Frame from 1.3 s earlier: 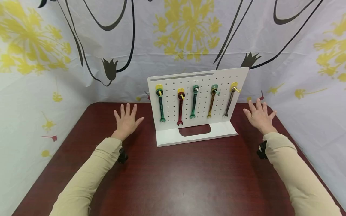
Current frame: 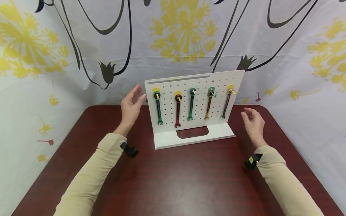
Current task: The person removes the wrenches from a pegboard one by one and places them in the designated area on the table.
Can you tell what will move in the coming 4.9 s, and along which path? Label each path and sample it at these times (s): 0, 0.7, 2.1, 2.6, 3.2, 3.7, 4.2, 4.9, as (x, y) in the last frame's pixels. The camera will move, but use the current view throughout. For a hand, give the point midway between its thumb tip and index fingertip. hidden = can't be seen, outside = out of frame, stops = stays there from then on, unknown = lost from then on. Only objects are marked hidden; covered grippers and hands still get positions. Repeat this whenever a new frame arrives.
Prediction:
silver wrench: (227, 105) (227, 105) (227, 104) (229, 107) (231, 109) (233, 113) (237, 113) (246, 116)
left hand: (145, 91) (152, 97) stops
right hand: (247, 110) (236, 108) (230, 105) (232, 106) (234, 110) (236, 112) (239, 112) (250, 115)

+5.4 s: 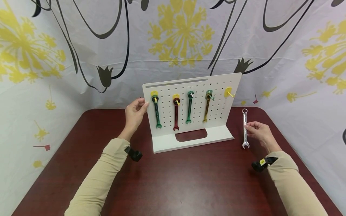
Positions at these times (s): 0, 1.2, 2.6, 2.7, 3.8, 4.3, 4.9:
silver wrench: (245, 128) (244, 135) stops
right hand: (249, 126) (246, 133) (246, 134) (246, 134) (246, 134) (248, 132) (242, 123)

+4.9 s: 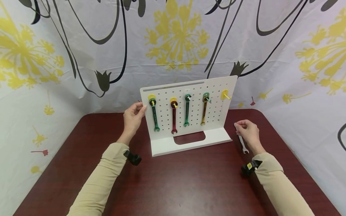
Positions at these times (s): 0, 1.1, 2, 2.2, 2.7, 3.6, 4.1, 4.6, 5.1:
right hand: (239, 124) (212, 115) (208, 113) (208, 113) (208, 113) (208, 114) (210, 115) (212, 116) (213, 118)

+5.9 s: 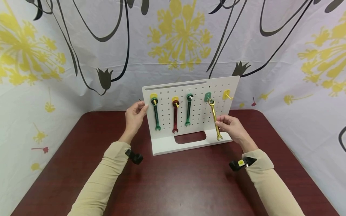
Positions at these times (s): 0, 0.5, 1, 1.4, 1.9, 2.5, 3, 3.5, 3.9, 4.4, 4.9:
gold wrench: (216, 120) (216, 120) (218, 120) (220, 117) (233, 118) (247, 127) (251, 134) (250, 137) stops
right hand: (218, 122) (220, 122) (222, 121) (224, 120) (237, 121) (251, 129) (253, 135) (252, 138) stops

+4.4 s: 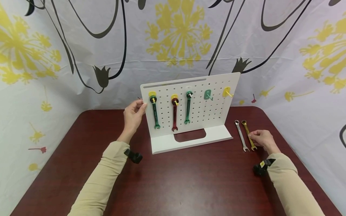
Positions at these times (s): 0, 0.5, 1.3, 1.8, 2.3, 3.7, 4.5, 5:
right hand: (252, 136) (252, 137) (253, 137) (253, 137) (254, 135) (213, 118) (197, 115) (193, 114)

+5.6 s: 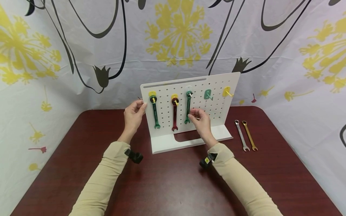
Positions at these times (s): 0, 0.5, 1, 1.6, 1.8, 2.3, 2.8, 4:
green wrench: (188, 107) (188, 108) (187, 108) (189, 108) (189, 109) (190, 111) (192, 112) (195, 119)
right hand: (193, 113) (192, 113) (192, 113) (193, 113) (193, 113) (195, 115) (196, 117) (200, 123)

